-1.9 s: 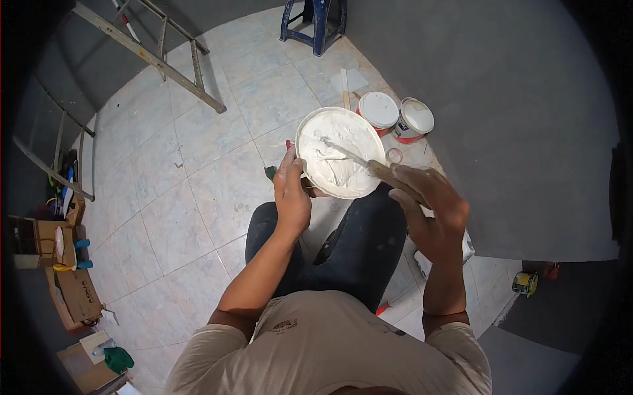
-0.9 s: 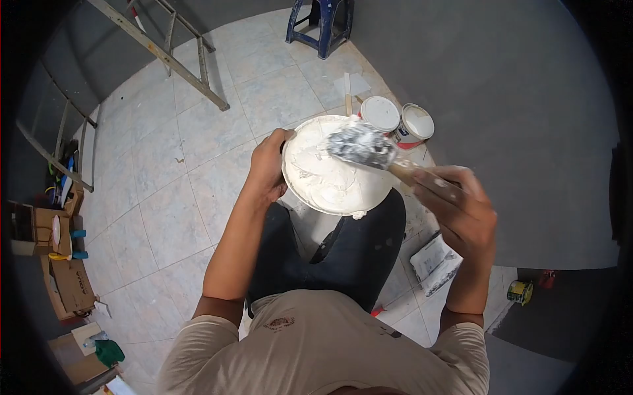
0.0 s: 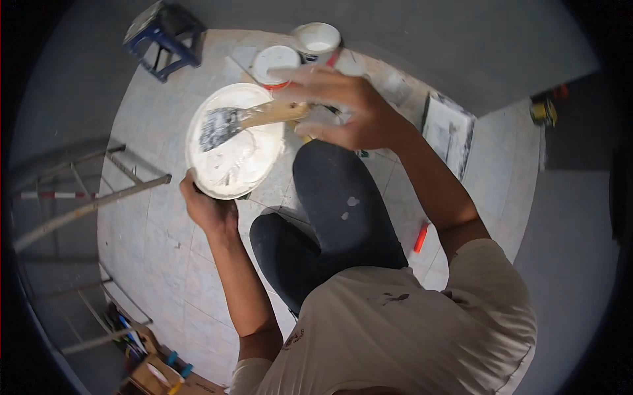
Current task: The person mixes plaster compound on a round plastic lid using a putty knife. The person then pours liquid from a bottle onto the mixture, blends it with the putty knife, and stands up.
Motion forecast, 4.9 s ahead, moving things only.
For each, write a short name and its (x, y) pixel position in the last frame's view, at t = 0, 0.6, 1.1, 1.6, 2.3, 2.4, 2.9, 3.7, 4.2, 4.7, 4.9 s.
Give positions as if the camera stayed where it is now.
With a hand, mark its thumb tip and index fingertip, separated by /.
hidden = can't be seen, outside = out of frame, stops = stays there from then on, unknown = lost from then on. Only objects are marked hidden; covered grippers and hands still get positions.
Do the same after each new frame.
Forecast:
round white plastic lid with plaster: (235, 141) (231, 137) (233, 127) (257, 115) (275, 115) (270, 116) (261, 115) (224, 127) (206, 127) hidden hidden
putty knife with wooden handle: (252, 118) (246, 117) (247, 109) (271, 100) (277, 97) (269, 99) (259, 99) (236, 103) (219, 95) hidden hidden
left hand: (190, 171)/(205, 152) (191, 166)/(202, 147) (190, 153)/(200, 134) (218, 135)/(229, 120) (240, 125)/(252, 113) (236, 126)/(247, 112) (228, 128)/(241, 114) (191, 164)/(200, 143) (162, 183)/(171, 152) unknown
right hand: (308, 125)/(284, 107) (333, 142)/(331, 147) (338, 137)/(329, 140) (346, 143)/(347, 137) (272, 114)/(271, 102) (270, 119)/(266, 107) (261, 113)/(252, 104) (343, 148)/(342, 144) (349, 148)/(345, 140) unknown

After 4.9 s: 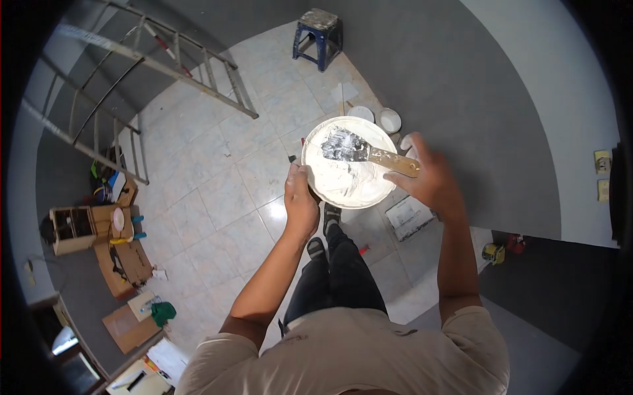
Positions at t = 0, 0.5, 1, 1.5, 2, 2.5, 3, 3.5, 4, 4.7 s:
round white plastic lid with plaster: (350, 163) (334, 200) (327, 146) (335, 162) (330, 226) (361, 247) (373, 252) (364, 257) (364, 256) (269, 252)
putty knife with wooden handle: (374, 154) (433, 207) (472, 164) (467, 175) (484, 241) (479, 280) (401, 176) (400, 142) (409, 134) (365, 183)
left hand: (303, 167)/(315, 156) (304, 248)/(305, 197) (324, 215)/(294, 150) (342, 233)/(279, 166) (333, 286)/(270, 224) (344, 301)/(294, 228) (332, 307)/(307, 226) (305, 317)/(293, 219) (301, 316)/(301, 222) (262, 314)/(221, 243)
right hand: (393, 171)/(404, 148) (474, 234)/(458, 197) (504, 184)/(487, 159) (492, 194)/(486, 171) (515, 252)/(511, 225) (529, 273)/(526, 195) (362, 140)/(423, 92) (367, 103)/(430, 69) (398, 85)/(448, 66) (384, 140)/(424, 164)

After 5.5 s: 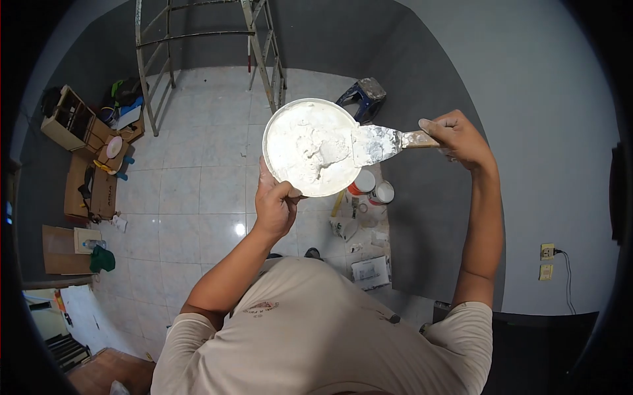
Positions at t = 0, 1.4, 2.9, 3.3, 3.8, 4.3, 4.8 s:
round white plastic lid with plaster: (313, 147) (312, 131) (315, 146) (319, 160) (312, 153) (315, 166) (317, 180)
putty knife with wooden handle: (404, 140) (346, 156) (366, 167) (344, 174) (346, 190) (388, 177) (368, 156)
left hand: (291, 188)/(279, 145) (297, 151)/(291, 120) (307, 188)/(292, 142) (314, 198)/(298, 155) (297, 184)/(289, 142) (277, 182)/(288, 142) (287, 179)/(309, 150)
right hand: (421, 123)/(435, 148) (363, 180)/(368, 160) (398, 168)/(388, 182) (358, 209)/(362, 182) (363, 226)/(361, 202) (414, 177)/(407, 183) (386, 151)/(385, 152)

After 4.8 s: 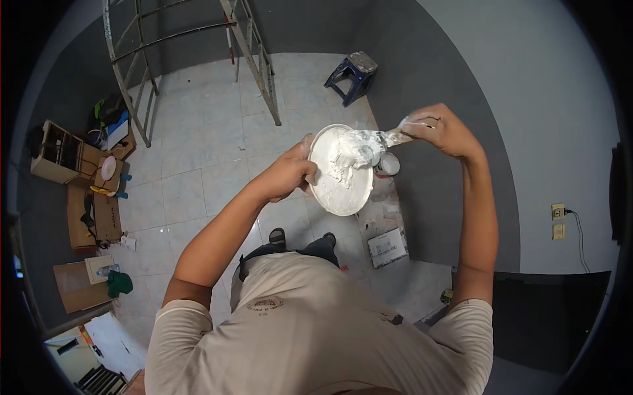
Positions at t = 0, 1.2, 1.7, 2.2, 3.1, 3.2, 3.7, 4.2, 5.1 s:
round white plastic lid with plaster: (341, 170) (332, 115) (343, 136) (347, 136) (333, 146) (330, 145) (329, 149) (355, 163) (408, 138)
putty knife with wooden handle: (390, 138) (389, 152) (397, 155) (367, 174) (421, 167) (411, 172) (372, 188) (397, 185) (426, 163)
left hand: (311, 175)/(327, 138) (316, 151)/(306, 103) (327, 171)/(317, 119) (331, 168)/(320, 119) (315, 181)/(305, 135) (315, 187)/(308, 139) (320, 187)/(308, 148) (334, 201)/(330, 155) (403, 168)/(380, 127)
right hand: (409, 131)/(406, 132) (415, 160)/(406, 166) (416, 166)/(408, 163) (376, 211)/(378, 188) (452, 176)/(440, 170) (442, 183)/(430, 181) (403, 205)/(388, 200) (412, 196)/(404, 191) (441, 189)/(437, 171)

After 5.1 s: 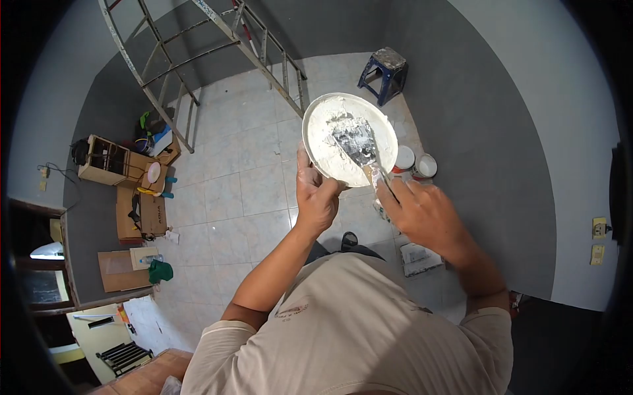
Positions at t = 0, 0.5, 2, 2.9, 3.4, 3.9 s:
round white plastic lid with plaster: (349, 140) (359, 149) (390, 155) (389, 144) (395, 142) (395, 143)
putty knife with wooden handle: (371, 169) (411, 160) (434, 167) (454, 163) (440, 179) (466, 181)
left hand: (340, 177)/(316, 133) (340, 181)/(327, 144) (372, 200)/(359, 146) (361, 170)/(361, 143) (376, 182)/(382, 151) (370, 167)/(370, 141)
right hand: (397, 200)/(385, 177) (435, 189)/(433, 168) (449, 200)/(454, 178) (476, 194)/(478, 177) (454, 204)/(448, 184) (477, 204)/(470, 187)

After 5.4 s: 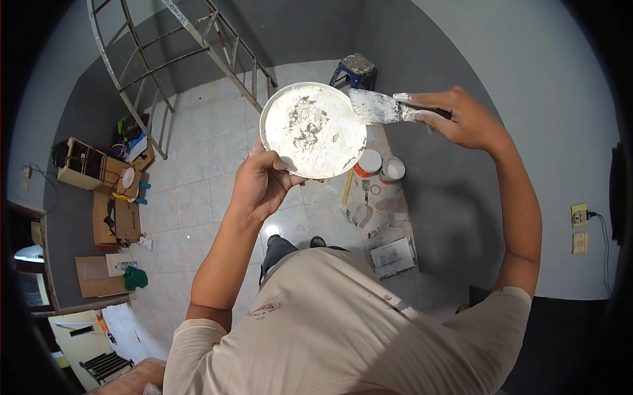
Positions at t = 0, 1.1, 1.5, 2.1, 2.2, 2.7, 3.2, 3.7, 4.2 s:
round white plastic lid with plaster: (314, 130) (265, 124) (249, 117) (233, 134) (225, 135) (217, 153) (235, 192) (272, 154) (287, 120)
putty knife with wooden handle: (404, 111) (331, 138) (321, 138) (259, 137) (255, 162) (279, 154) (312, 169) (292, 129) (315, 141)
left hand: (283, 159)/(285, 122) (257, 143)/(248, 119) (231, 143)/(236, 109) (219, 166)/(224, 124) (212, 167)/(217, 122) (199, 187)/(206, 137) (204, 198)/(232, 153) (246, 165)/(270, 129) (255, 138)/(275, 106)
right hand: (422, 115)/(408, 99) (339, 137)/(337, 140) (330, 136)/(331, 139) (274, 157)/(270, 133) (273, 180)/(261, 158) (282, 170)/(293, 147) (320, 171)/(318, 160) (309, 135)/(296, 118) (340, 169)/(322, 145)

